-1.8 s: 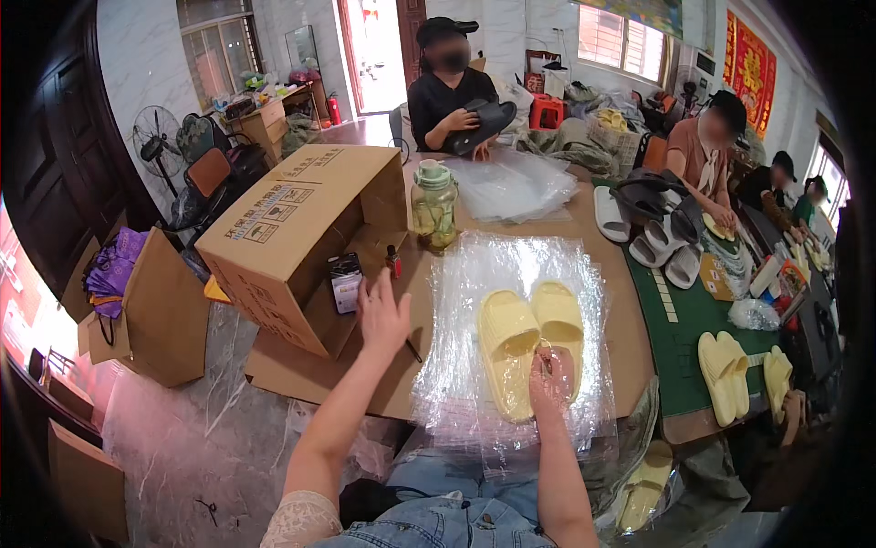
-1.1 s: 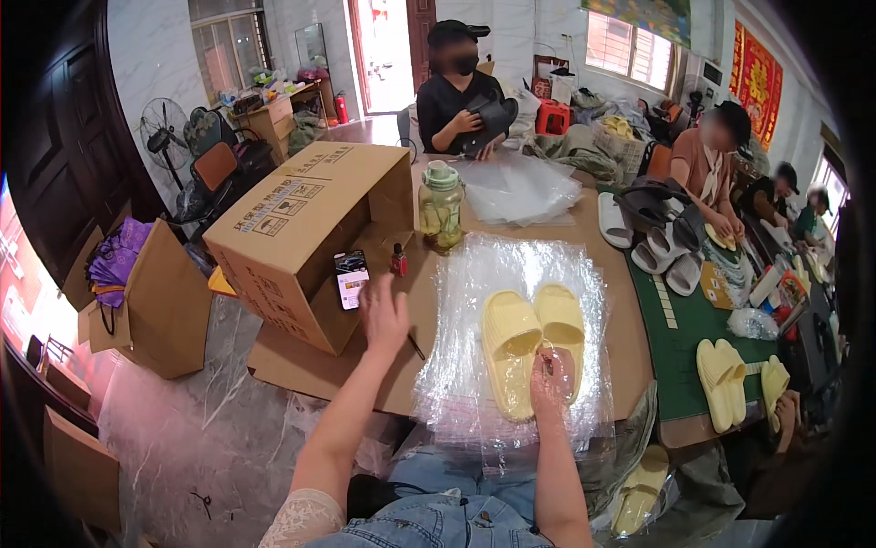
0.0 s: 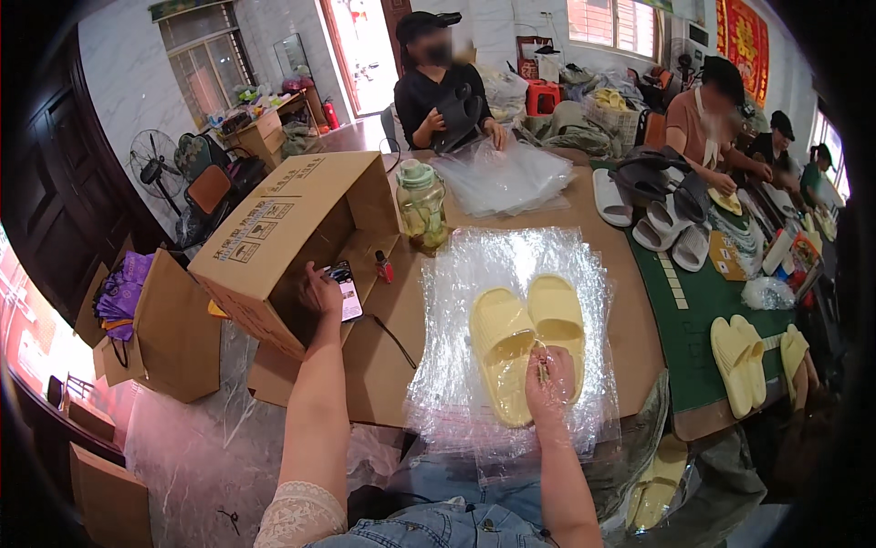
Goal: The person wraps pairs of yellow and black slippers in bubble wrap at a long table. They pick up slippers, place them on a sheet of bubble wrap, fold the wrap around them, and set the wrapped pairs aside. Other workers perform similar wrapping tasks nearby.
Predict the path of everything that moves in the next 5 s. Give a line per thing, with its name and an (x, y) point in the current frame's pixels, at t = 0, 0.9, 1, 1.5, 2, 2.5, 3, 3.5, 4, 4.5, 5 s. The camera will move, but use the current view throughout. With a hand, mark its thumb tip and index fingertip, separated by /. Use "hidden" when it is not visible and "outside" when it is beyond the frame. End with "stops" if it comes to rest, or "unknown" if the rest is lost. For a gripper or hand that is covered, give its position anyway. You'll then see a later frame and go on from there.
left hand: (321, 278)/(310, 262) (342, 316)/(324, 291) (341, 308)/(324, 285) (339, 307)/(312, 292) (357, 337)/(330, 320) (358, 338)/(332, 318) (366, 340)/(337, 320) stops

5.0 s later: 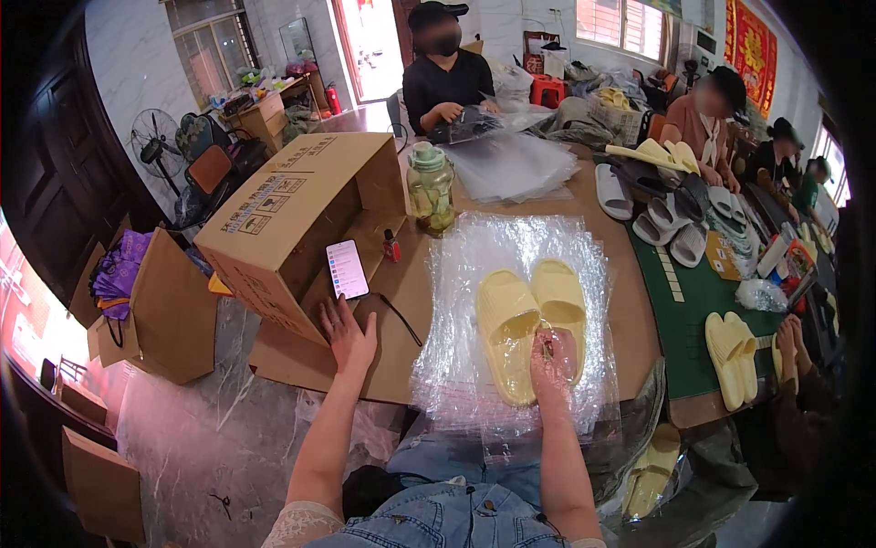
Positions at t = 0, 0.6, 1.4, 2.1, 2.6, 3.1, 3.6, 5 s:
left hand: (371, 317)/(339, 295) (389, 325)/(385, 327) (465, 323)/(462, 312) (472, 340)/(471, 314) unknown
right hand: (539, 340)/(541, 334) (539, 340)/(542, 335) (540, 340)/(543, 335) (542, 344)/(544, 336) (542, 343)/(543, 335) (543, 343)/(545, 335) (598, 418)/(597, 409) (529, 318)/(538, 318)

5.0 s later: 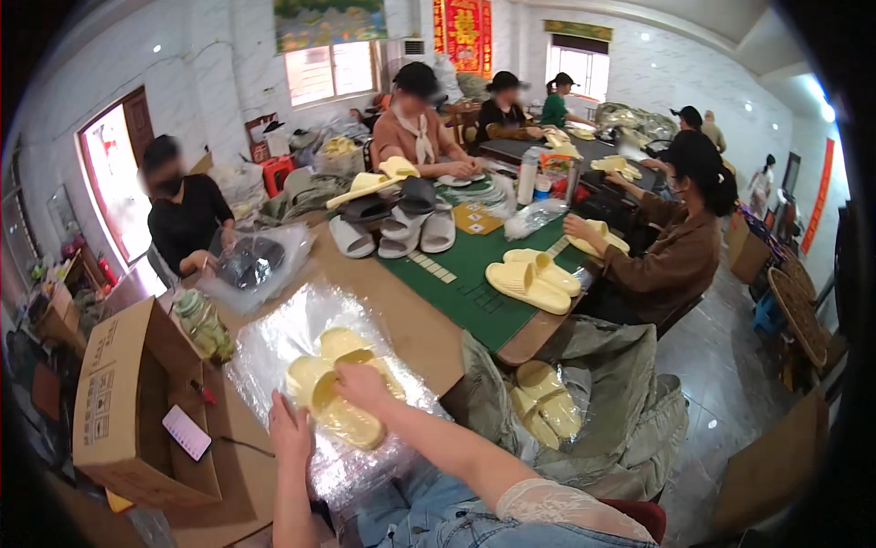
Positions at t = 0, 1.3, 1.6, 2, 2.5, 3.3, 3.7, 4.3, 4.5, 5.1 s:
pair of yellow slippers in clear plastic bag: (342, 385) (532, 391) (553, 395) stops
pair of yellow slippers: (532, 279) (532, 279) (532, 279) (519, 284) (484, 338) (398, 425) (344, 432) (342, 390) stops
clear plastic bag: hidden (333, 390) (333, 390) (333, 390) (333, 390) (318, 384) (313, 393) (329, 402) (350, 399) (352, 397)
left hand: (300, 411)/(277, 392) (294, 423)/(279, 406) (306, 418)/(291, 402) (311, 417)/(295, 401) (354, 436)/(334, 403) (346, 415)/(347, 396) (348, 426)/(352, 402) (357, 444)/(358, 412) (314, 404)/(297, 378) (304, 405)/(294, 391)
right hand: (336, 381)/(343, 377) (543, 390)/(544, 393) (562, 291)/(569, 288) (522, 279)/(533, 267) (496, 329)/(510, 329) (410, 422)/(420, 412) (354, 433)/(352, 424) (346, 379)/(357, 377) stops

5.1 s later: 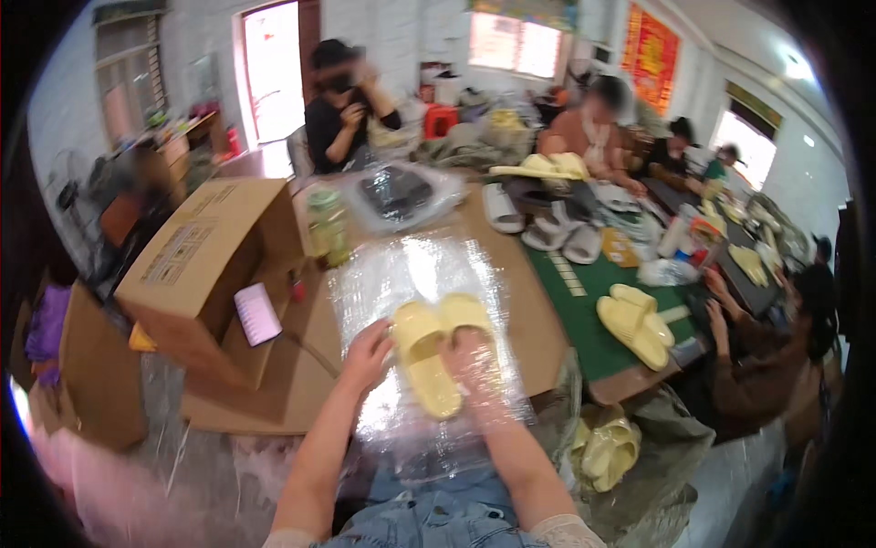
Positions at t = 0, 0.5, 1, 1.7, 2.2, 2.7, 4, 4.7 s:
left hand: (389, 342)/(386, 324) (379, 340)/(377, 322) (378, 340)/(378, 323) (381, 342)/(380, 323) (382, 342)/(381, 323) (381, 342)/(380, 322) (386, 342)/(383, 323) (387, 342)/(372, 310)
right hand: (442, 342)/(454, 344) (433, 339)/(446, 336) (433, 338)/(446, 338) (435, 340)/(448, 339) (435, 339)/(449, 339) (435, 341)/(449, 339) (440, 396)/(449, 362) (452, 351)/(475, 347)

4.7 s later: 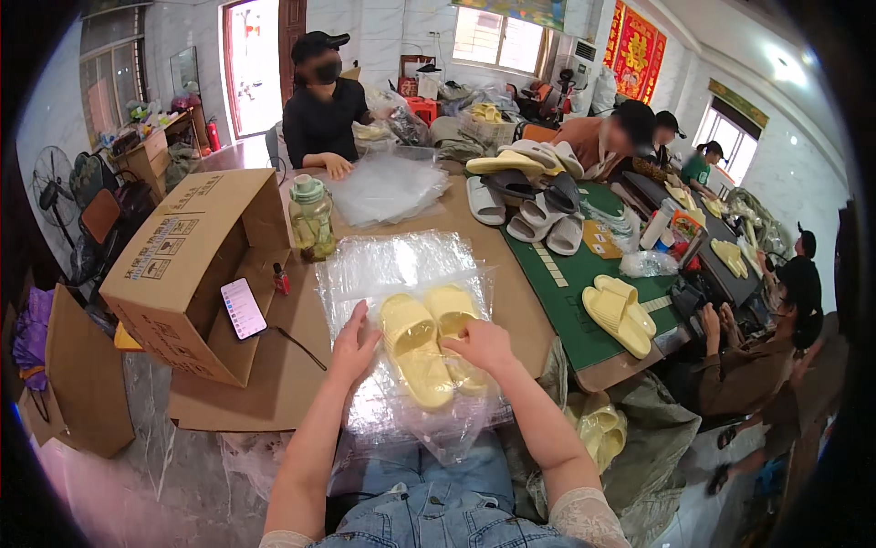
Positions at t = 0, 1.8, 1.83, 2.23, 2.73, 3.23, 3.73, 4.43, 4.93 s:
pair of yellow slippers: (435, 342) (635, 433) (631, 439) (582, 431) (594, 433) stops
pair of yellow slippers: (619, 314) (619, 314) (619, 314) (619, 314) (619, 314) (616, 310) (559, 346) (564, 352) (484, 409)
clear plastic bag: (431, 353) (630, 447) (627, 452) (577, 446) (593, 437) stops
left hand: (377, 334)/(361, 302) (375, 325)/(367, 307) (375, 325)/(368, 307) (373, 324)/(366, 307) (373, 325)/(367, 308) (379, 329)/(372, 311) (415, 361)/(409, 329) (408, 356)/(408, 351) (427, 368)/(430, 361)
right hand: (442, 343)/(464, 338) (641, 422)/(650, 426) (640, 428)/(650, 430) (562, 449)/(567, 450) (609, 372)/(611, 375) (615, 313)/(622, 302) (556, 337)/(571, 342) (564, 353)/(569, 356) (476, 411)/(494, 411)

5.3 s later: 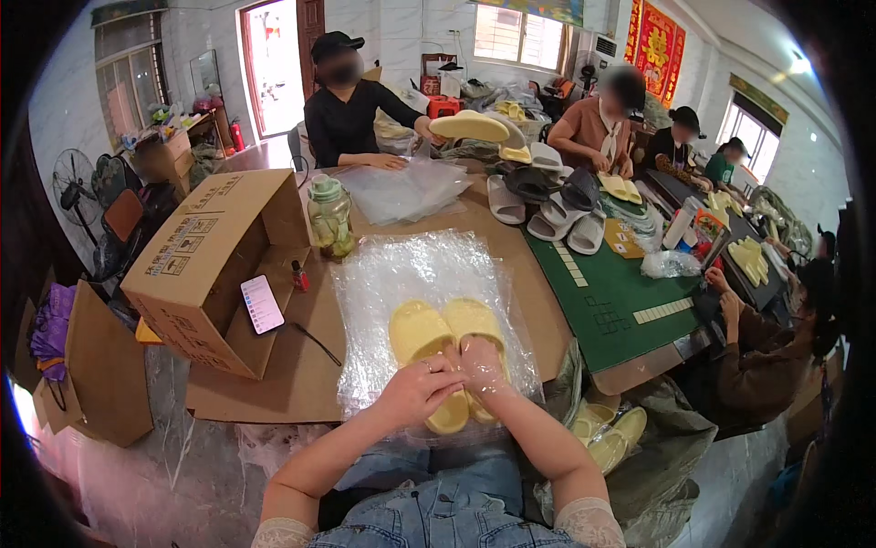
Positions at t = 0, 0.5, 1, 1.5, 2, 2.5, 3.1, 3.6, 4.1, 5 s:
pair of yellow slippers: (446, 356) (445, 337) stops
left hand: (455, 389)/(466, 378) (419, 346)/(412, 318) (408, 337)/(396, 303) (407, 337)/(394, 304) (406, 337)/(393, 304) (403, 337)/(393, 304) (406, 337)/(393, 305) (409, 337)/(395, 305) (413, 337)/(398, 305) (417, 336)/(400, 304)
right hand: (443, 350)/(461, 356) (437, 333)/(452, 334) (435, 330)/(453, 330) (433, 331)/(450, 333) (434, 331)/(451, 332) (432, 331)/(451, 332) (435, 331)/(451, 332) (436, 330)/(453, 333) stops

